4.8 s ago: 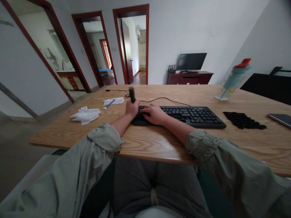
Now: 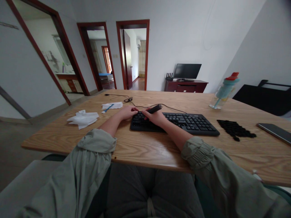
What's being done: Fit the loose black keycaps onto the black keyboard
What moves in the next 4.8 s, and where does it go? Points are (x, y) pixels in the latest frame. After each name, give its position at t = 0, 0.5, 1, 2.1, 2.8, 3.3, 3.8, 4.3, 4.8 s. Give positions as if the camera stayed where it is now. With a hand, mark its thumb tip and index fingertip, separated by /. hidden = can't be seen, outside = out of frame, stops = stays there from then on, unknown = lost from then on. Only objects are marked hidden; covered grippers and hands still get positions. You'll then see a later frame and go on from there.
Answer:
black handheld prying tool: (154, 109) (154, 111) (154, 111) (153, 112) (150, 108) (147, 104) (142, 103) (140, 102) (123, 94)
left hand: (138, 112)/(139, 112) (139, 116)/(139, 114) (139, 117)/(141, 115) (140, 117)/(137, 115) (145, 117)/(146, 113) (144, 114)/(144, 110) (140, 108)/(141, 107) (140, 103)/(138, 103) (129, 97)/(126, 98)
right hand: (141, 111)/(143, 115) (142, 111)/(144, 113) (142, 111)/(144, 112) (142, 114)/(143, 115) (143, 116)/(140, 115) (141, 106)/(143, 108) (143, 119)/(139, 117) (143, 119)/(139, 117) (142, 117)/(137, 106)

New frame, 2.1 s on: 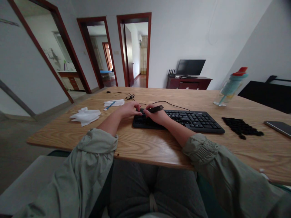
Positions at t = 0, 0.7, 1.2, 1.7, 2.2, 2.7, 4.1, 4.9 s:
black handheld prying tool: (156, 109) (153, 104) (150, 101) (144, 100) (142, 99) (125, 91) (128, 91) (151, 101)
small bunch of black keycaps: hidden hidden hidden hidden hidden (146, 112) (257, 141) (253, 136)
left hand: (142, 114)/(139, 112) (147, 114)/(148, 110) (146, 111)/(146, 108) (142, 105)/(143, 104) (142, 100)/(141, 100) (131, 94)/(128, 95) (134, 92)/(131, 96) (153, 108)/(152, 110)
right hand: (144, 111)/(145, 112) (145, 113)/(143, 112) (144, 103)/(146, 105) (145, 116)/(141, 115) (145, 116)/(141, 115) (144, 114)/(139, 102) (258, 141)/(258, 142) (151, 109)/(152, 98)

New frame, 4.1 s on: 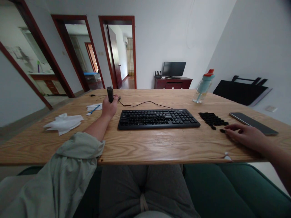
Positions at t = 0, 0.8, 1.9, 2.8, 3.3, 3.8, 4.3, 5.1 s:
black handheld prying tool: (110, 94) (134, 103) (145, 106) (145, 107) (143, 109) (142, 109) (139, 103) (131, 100)
small bunch of black keycaps: (223, 131) (214, 127) hidden hidden hidden hidden hidden hidden
left hand: (117, 94)/(115, 99) (137, 110)/(136, 111) (128, 116)/(130, 116) (126, 117)/(130, 117) (127, 118)/(130, 119) (132, 118)/(136, 113) (132, 115)/(132, 115) (129, 114)/(130, 116)
right hand: (224, 131)/(225, 131) (133, 111)/(134, 100) (135, 106)/(140, 110) (137, 109)/(140, 110) (135, 113)/(137, 112) (136, 115)/(136, 112) (134, 109)/(134, 109) (130, 108)/(129, 107)

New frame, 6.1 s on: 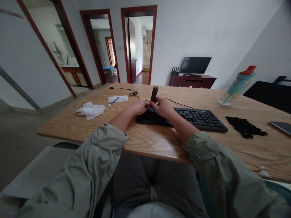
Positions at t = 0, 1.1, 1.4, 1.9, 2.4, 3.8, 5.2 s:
black handheld prying tool: (154, 94) (152, 93) (152, 91) (155, 93) (154, 91) (166, 101) (161, 103)
left hand: (148, 109)/(150, 111) (146, 109)/(147, 111) (147, 109)/(145, 111) (147, 109)/(146, 111) (148, 110)/(147, 112) (148, 100)/(146, 100) (146, 112)/(147, 113)
right hand: (151, 102)/(151, 104) (146, 97)/(148, 99) (145, 90)/(148, 95) (148, 88)/(150, 97) (148, 87)/(149, 95) (157, 105)/(154, 101) (154, 109)/(151, 108)

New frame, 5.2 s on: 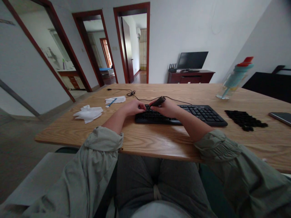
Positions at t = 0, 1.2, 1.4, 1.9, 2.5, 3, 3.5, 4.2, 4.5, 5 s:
black handheld prying tool: (158, 102) (160, 105) (161, 105) (159, 102) (156, 98) (162, 99) (162, 99) (152, 95) stops
left hand: (144, 112)/(146, 112) (147, 112)/(145, 108) (147, 109)/(148, 106) (146, 113)/(147, 112) (147, 112)/(148, 112) (148, 112)/(145, 111) (146, 110)/(146, 108) (145, 111)/(145, 112) stops

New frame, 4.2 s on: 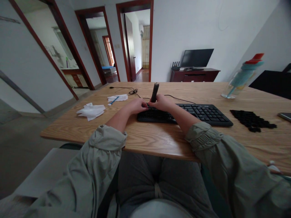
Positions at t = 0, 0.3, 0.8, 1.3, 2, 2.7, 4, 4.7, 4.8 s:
black handheld prying tool: (155, 93) (154, 93) (153, 93) (153, 94) (158, 93) (158, 93) (151, 90) (133, 83) (132, 83)
left hand: (147, 110)/(148, 110) (147, 109)/(148, 110) (146, 109)/(148, 109) (145, 108)/(146, 108) (146, 110)/(148, 110) (147, 110)/(151, 106) (156, 92)/(154, 96) (140, 81)/(141, 90) (140, 81)/(141, 90)
right hand: (148, 105)/(150, 105) (147, 106)/(150, 106) (145, 107)/(149, 107) (147, 108)/(148, 108) (150, 100)/(151, 102) (151, 99)/(151, 103) (153, 110)/(149, 109) (151, 110)/(146, 98) (151, 110)/(146, 97)

